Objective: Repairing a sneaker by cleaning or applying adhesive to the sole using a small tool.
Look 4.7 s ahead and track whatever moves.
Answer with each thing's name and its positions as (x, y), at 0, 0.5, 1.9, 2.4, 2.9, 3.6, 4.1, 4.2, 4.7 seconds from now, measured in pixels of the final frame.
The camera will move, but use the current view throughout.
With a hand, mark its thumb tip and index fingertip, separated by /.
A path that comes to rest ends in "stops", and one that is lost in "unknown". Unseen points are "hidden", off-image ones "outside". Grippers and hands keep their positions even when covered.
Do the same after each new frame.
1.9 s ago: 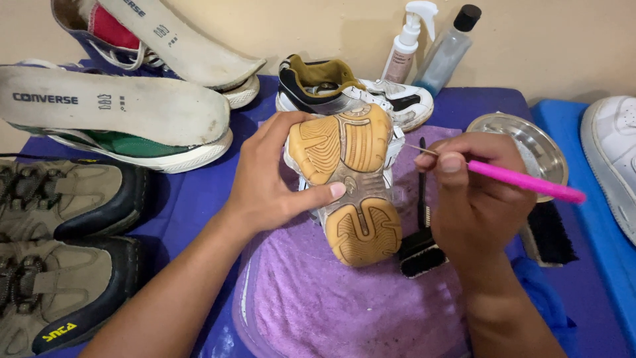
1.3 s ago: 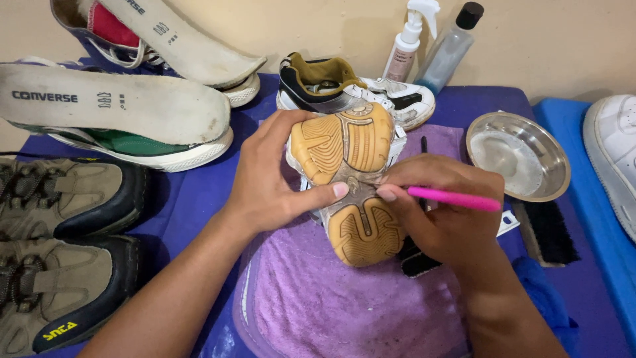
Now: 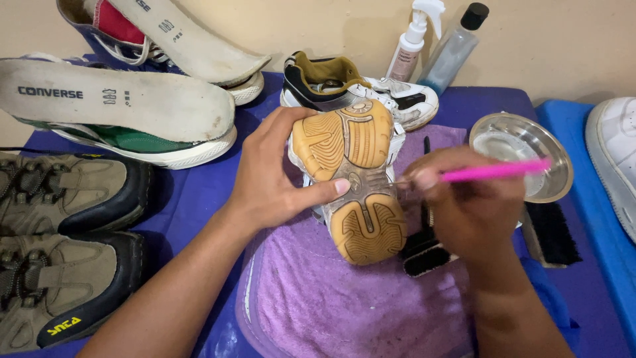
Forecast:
white sneaker with tan rubber sole: (352, 179) (350, 176) (344, 160) (340, 158) (329, 136) (317, 138) (336, 150) (339, 148) (335, 153)
pink-handled metal pick tool: (472, 174) (443, 152) (413, 175) (417, 172) (417, 199) (404, 194) (425, 185) (431, 182) (461, 170)
left hand: (347, 184)/(320, 121) (344, 187)/(312, 109) (337, 176)/(294, 79) (330, 159)/(290, 81) (288, 147)/(249, 74) (283, 134)/(240, 86) (299, 126)/(269, 100) (312, 138)/(273, 98) (303, 130)/(271, 111)
right hand: (422, 170)/(416, 176) (421, 154)/(423, 156) (383, 167)/(400, 178) (378, 166)/(406, 172) (365, 175)/(421, 184) (358, 190)/(405, 177) (386, 160)/(422, 163) (391, 157)/(429, 161) (430, 130)/(446, 141)

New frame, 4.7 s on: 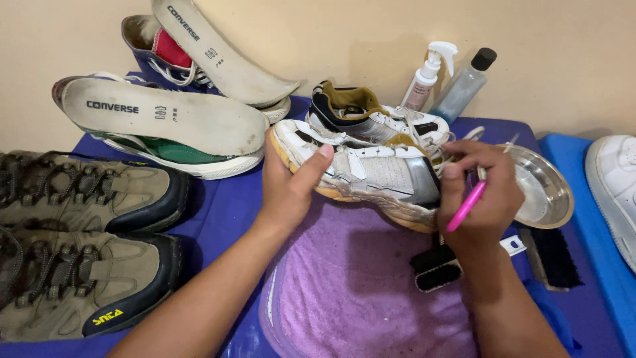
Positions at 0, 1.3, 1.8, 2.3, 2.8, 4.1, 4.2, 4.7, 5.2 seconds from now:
white sneaker with tan rubber sole: (360, 174) (427, 167) (416, 159) (400, 151) (390, 160) (377, 229) stops
pink-handled metal pick tool: (474, 195) (525, 201) (483, 181) (437, 182) (440, 199) (448, 225) stops
left hand: (332, 152)/(302, 133) (342, 156)/(342, 180) (334, 157)/(328, 197) (321, 152)/(327, 194) (315, 168)/(332, 210) (343, 216)/(333, 242) (342, 218)/(332, 242) (344, 213)/(333, 239) (354, 224)/(333, 245)
right hand: (448, 159)/(461, 169) (507, 184)/(497, 152) (476, 165)/(482, 122) (412, 180)/(438, 148) (398, 195)/(431, 171) (415, 225)/(429, 206) stops

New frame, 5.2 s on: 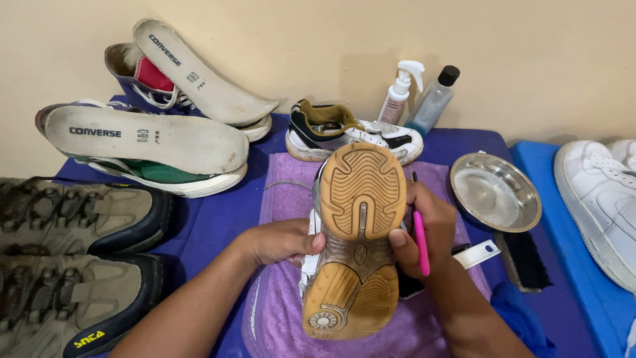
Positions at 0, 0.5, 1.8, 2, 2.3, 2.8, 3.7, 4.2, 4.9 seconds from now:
white sneaker with tan rubber sole: (356, 241) (356, 245) (356, 244) (359, 237) (353, 217) (351, 205) (334, 190) stops
pink-handled metal pick tool: (420, 236) (423, 239) (422, 237) (422, 231) (411, 208) (407, 202) (408, 233) (400, 233) (392, 233)
left hand: (333, 235)/(315, 256) (336, 237)/(318, 256) (336, 234)/(325, 253) (339, 224)/(334, 248) (335, 197)/(354, 212) (328, 183)/(350, 192) (309, 182)/(343, 182) (312, 185)/(342, 182) (313, 185)/(343, 184)
right hand: (389, 237)/(401, 217) (385, 254)/(397, 217) (386, 253)/(396, 215) (387, 232)/(403, 204) (386, 195)/(393, 191) (387, 180)/(394, 177) (382, 212)/(378, 196) (374, 211)/(378, 205) (367, 212)/(368, 206)

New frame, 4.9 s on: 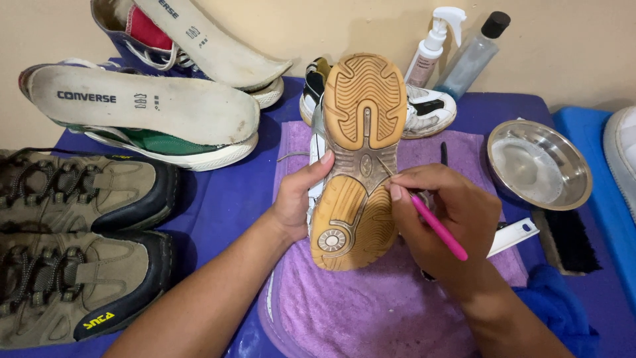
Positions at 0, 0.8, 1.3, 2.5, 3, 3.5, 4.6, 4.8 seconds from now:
white sneaker with tan rubber sole: (359, 163) (360, 165) (359, 166) (398, 149) (380, 173) (376, 175) (389, 208) (377, 212)
pink-handled metal pick tool: (425, 212) (429, 213) (429, 217) (532, 165) (456, 151) (446, 156) (453, 179) hidden
off-white shoelace: (292, 154) (292, 154) (292, 154) (360, 111) (357, 144) (363, 128) outside (589, 233)
left hand: (332, 157)/(364, 156) (333, 158)/(369, 158) (333, 160)/(365, 159) (396, 186)/(381, 123) (387, 199)/(371, 156) (359, 144)/(371, 136) outside (477, 187)/(479, 158)
right hand: (397, 188)/(398, 181) (401, 186)/(402, 184) (399, 193)/(399, 190) (528, 119)/(500, 120) (427, 143)/(437, 129) (435, 157)/(435, 127) (425, 176)/(445, 135) (443, 149)/(442, 133)

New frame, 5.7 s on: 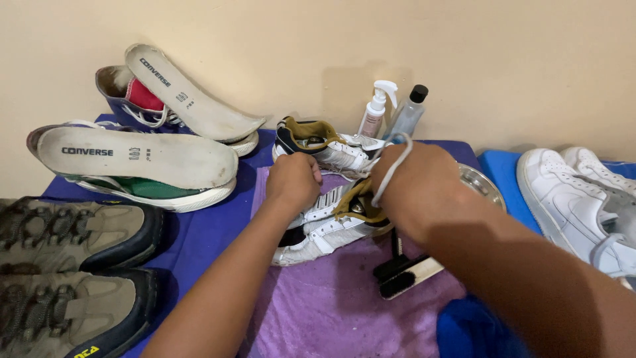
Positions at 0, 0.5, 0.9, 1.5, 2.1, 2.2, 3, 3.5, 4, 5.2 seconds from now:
white sneaker with tan rubber sole: (331, 225) (333, 228) (333, 228) (333, 228) (333, 228) (333, 228) (333, 228) (333, 228) (349, 216) (322, 213)
pink-handled metal pick tool: hidden (397, 148) (384, 184) (476, 178) (370, 177) (400, 179) (431, 207) (444, 183) (436, 177) (418, 184)
off-white shoelace: (391, 167) (338, 126) (354, 152) (401, 105) (332, 186) (334, 186) (400, 185) (384, 166) (331, 168) (331, 168)
left hand: (314, 180)/(318, 182) (337, 106)/(331, 97) (346, 145)/(324, 125) (336, 133)/(339, 161) (325, 145)/(347, 164) (347, 165)/(343, 169) (380, 186)/(381, 182) (379, 199)/(377, 203) (338, 234)/(321, 193) (339, 209)/(312, 189)
right hand: (399, 194)/(401, 197) (360, 169)/(364, 142) (355, 158)/(352, 154) (451, 137)/(452, 119) (360, 167)/(355, 139) (393, 156)/(391, 133) (444, 170)/(435, 163) (431, 173)/(422, 165) (430, 193)/(438, 149) (398, 188)/(411, 169)

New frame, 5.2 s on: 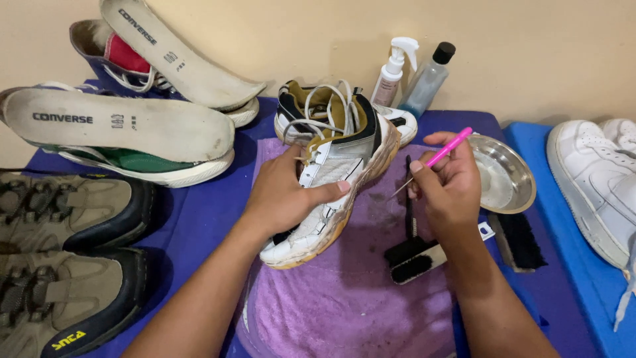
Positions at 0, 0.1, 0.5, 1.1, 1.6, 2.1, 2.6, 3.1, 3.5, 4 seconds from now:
white sneaker with tan rubber sole: (328, 189) (327, 190) (318, 194) (314, 200) (320, 205) (320, 205) (320, 208) (323, 206) (321, 207) (330, 208)
pink-handled metal pick tool: (437, 158) (433, 158) (429, 159) (421, 152) (397, 164) (395, 166) (393, 167) (380, 184) (399, 181) (434, 163)
left hand: (347, 186)/(318, 163) (348, 185)/(316, 164) (340, 195)/(309, 175) (338, 203)/(306, 180) (340, 201)/(306, 180) (340, 201)/(304, 181) (340, 201)/(305, 183) (343, 202)/(305, 182) (342, 202)/(307, 181) (347, 208)/(316, 182)
right hand: (413, 163)/(429, 142) (411, 166)/(426, 142) (408, 164)/(415, 151) (403, 158)/(426, 125) (383, 165)/(419, 129) (380, 166)/(412, 136) (383, 162)/(408, 141) (364, 188)/(386, 161) (387, 181)/(399, 153) (419, 161)/(427, 125)

